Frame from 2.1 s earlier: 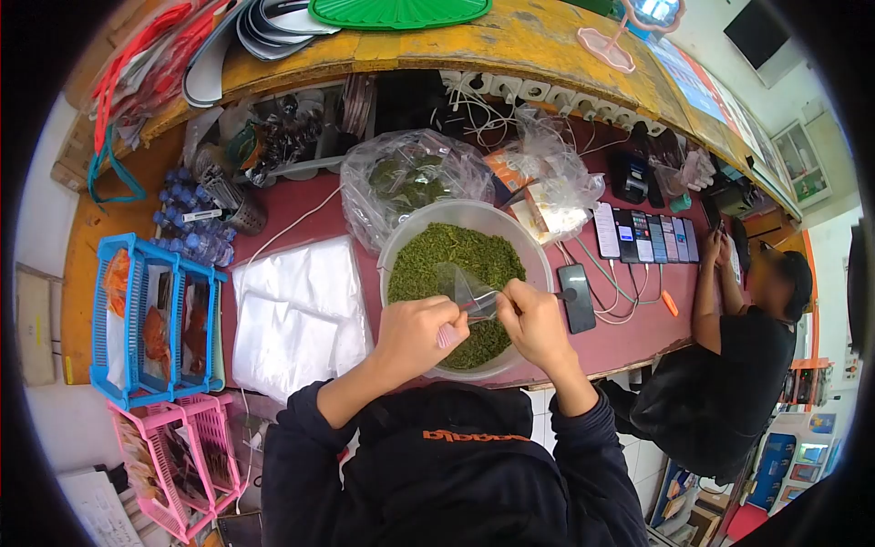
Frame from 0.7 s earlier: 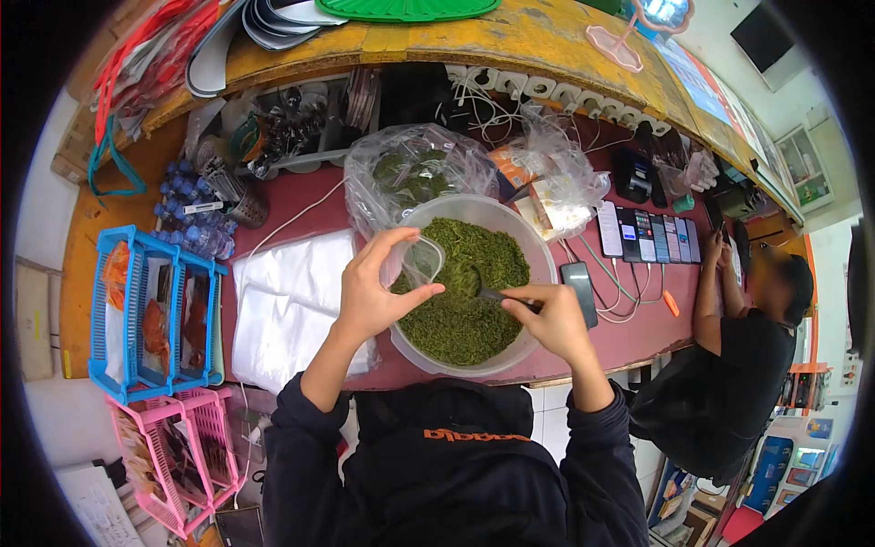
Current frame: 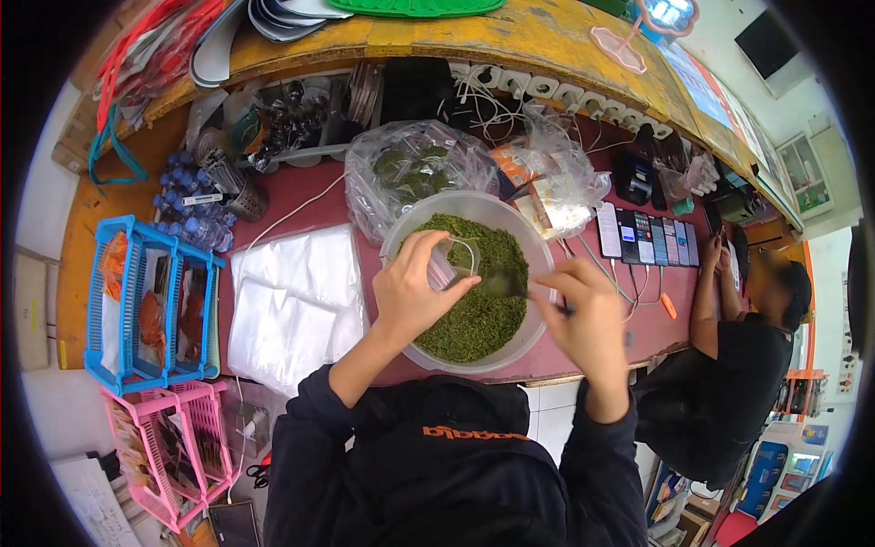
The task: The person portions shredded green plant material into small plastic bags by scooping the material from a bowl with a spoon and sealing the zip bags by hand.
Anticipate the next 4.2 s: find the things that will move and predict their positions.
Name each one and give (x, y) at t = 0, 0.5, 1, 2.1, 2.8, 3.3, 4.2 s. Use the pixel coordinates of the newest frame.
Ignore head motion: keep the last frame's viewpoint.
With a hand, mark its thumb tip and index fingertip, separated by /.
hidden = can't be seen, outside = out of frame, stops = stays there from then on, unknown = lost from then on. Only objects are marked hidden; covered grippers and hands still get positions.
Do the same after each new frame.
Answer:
black long-handled spoon: (536, 295) hidden hidden hidden hidden (497, 288) (538, 273)
small clear zip bag: (457, 263) (463, 301) (467, 295) hidden hidden hidden hidden
small clear zip bag: hidden hidden hidden (484, 268) (487, 291) (417, 265) (458, 268)
bunch of empty red-striped zip bags: (439, 269) (410, 279) (413, 280) (453, 309) (464, 298) (386, 272) (439, 267)
left hand: (474, 283)/(449, 236) (447, 281)/(451, 276) (458, 273)/(456, 270) (486, 307)/(477, 307) (480, 306)/(479, 274) (432, 285)/(415, 238) (473, 289)/(455, 240)
right hand: (537, 296)/(540, 280) (488, 286)/(491, 284) (497, 293)/(503, 293) (482, 307)/(494, 310) (501, 314)/(498, 291) (492, 296)/(487, 288) (540, 279)/(545, 275)

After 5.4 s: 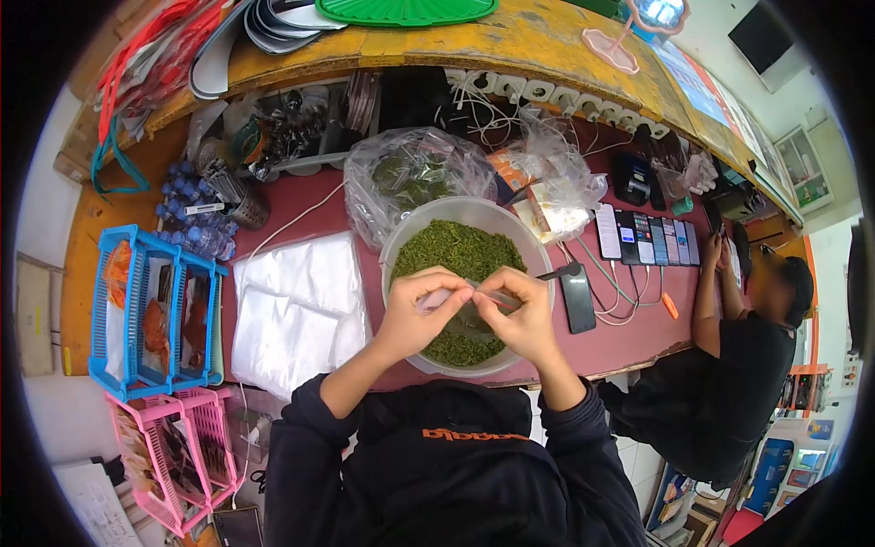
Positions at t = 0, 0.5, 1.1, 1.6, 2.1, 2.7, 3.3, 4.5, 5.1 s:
black long-handled spoon: (539, 278) (539, 278) (539, 278) (539, 278) (539, 278) (520, 286) (495, 326) hidden hidden
small clear zip bag: (472, 312) (431, 177) hidden hidden hidden hidden hidden hidden hidden
small clear zip bag: hidden hidden (484, 271) (491, 278) (472, 297) (474, 293) (407, 265) (458, 274) (473, 307)
bunch of empty red-striped zip bags: (433, 298) (392, 175) (443, 281) (458, 312) (442, 312) (454, 309) (376, 277) (444, 292) (435, 299)
left hand: (465, 295)/(467, 291) (415, 163)/(416, 148) (461, 260)/(476, 247) (487, 310)/(475, 291) (474, 321)/(457, 296) (473, 305)/(476, 272) (420, 286)/(402, 231) (466, 288)/(444, 235) (468, 287)/(467, 282)
right hand: (477, 296)/(483, 297) (526, 277)/(529, 271) (516, 267)/(520, 264) (484, 312)/(501, 316) (500, 305)/(511, 311) (510, 288)/(508, 266) (488, 330)/(481, 320) (468, 283)/(470, 273) (480, 292)/(485, 292)

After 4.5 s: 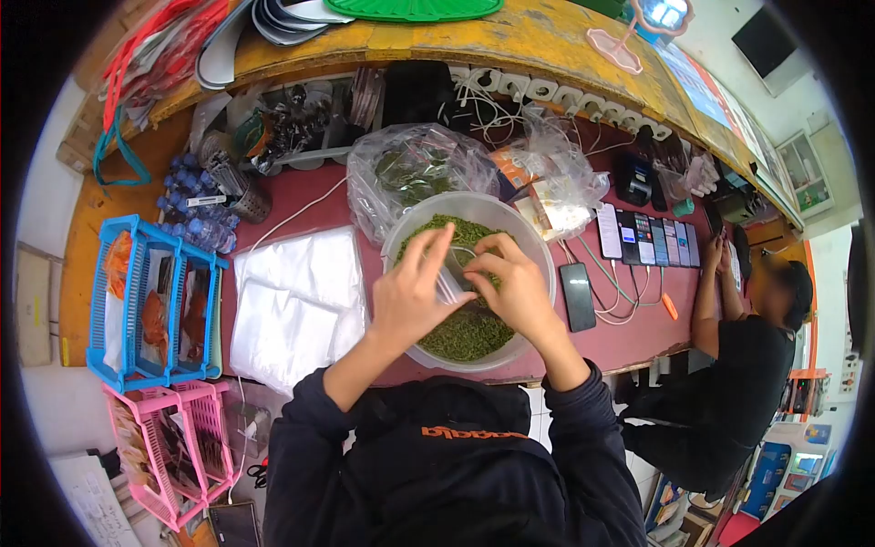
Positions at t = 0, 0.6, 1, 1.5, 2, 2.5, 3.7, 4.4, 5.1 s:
black long-handled spoon: hidden hidden (486, 300) (486, 300) hidden hidden (502, 298) (559, 269) hidden
small clear zip bag: (461, 267) (475, 300) (422, 195) hidden hidden hidden hidden hidden hidden
small clear zip bag: hidden hidden hidden (462, 295) (470, 275) (475, 306) (411, 250) (453, 258) (461, 295)
bunch of empty red-striped zip bags: (446, 284) (437, 291) (363, 191) (447, 318) (454, 307) (441, 300) (384, 261) (436, 264) (421, 269)
left hand: (468, 281)/(448, 227) (470, 280)/(469, 275) (389, 170)/(391, 165) (477, 274)/(495, 261) (487, 299)/(479, 296) (463, 312)/(448, 299) (426, 272)/(406, 217) (462, 278)/(446, 225) (458, 271)/(462, 261)
right hand: (470, 276)/(473, 266) (482, 285)/(487, 285) (535, 279)/(533, 280) (482, 282)/(486, 276) (485, 307)/(495, 314) (498, 308)/(506, 309) (497, 307)/(499, 297) (559, 278)/(564, 272) (492, 283)/(495, 282)

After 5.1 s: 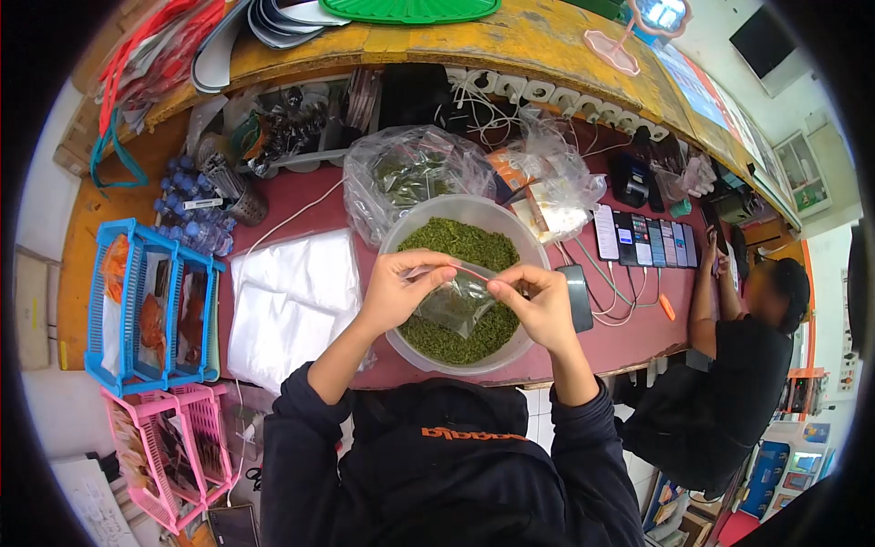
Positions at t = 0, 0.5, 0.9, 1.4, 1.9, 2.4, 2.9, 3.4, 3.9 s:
black long-handled spoon: hidden hidden (489, 296) (489, 297) (489, 298) (490, 299) (484, 329) (541, 284) (548, 306)
small clear zip bag: hidden hidden hidden (468, 271) (471, 311) (429, 267) (417, 258) (450, 281) (447, 267)
bunch of empty red-striped zip bags: (417, 273) (409, 275) (436, 226) hidden hidden hidden hidden hidden hidden
left hand: (454, 275)/(458, 265) (441, 267)/(442, 265) (459, 228)/(460, 203) (482, 302)/(472, 306) (452, 305)/(445, 295) (434, 284)/(434, 243) (428, 280)/(416, 224) (458, 305)/(454, 254) (464, 290)/(444, 236)
right hand: (489, 287)/(491, 286) (492, 300)/(497, 300) (491, 271)/(494, 255) (473, 305)/(488, 309) (498, 315)/(502, 307) (494, 302)/(494, 295) (482, 335)/(485, 330) (536, 289)/(541, 281) (534, 293)/(540, 284)

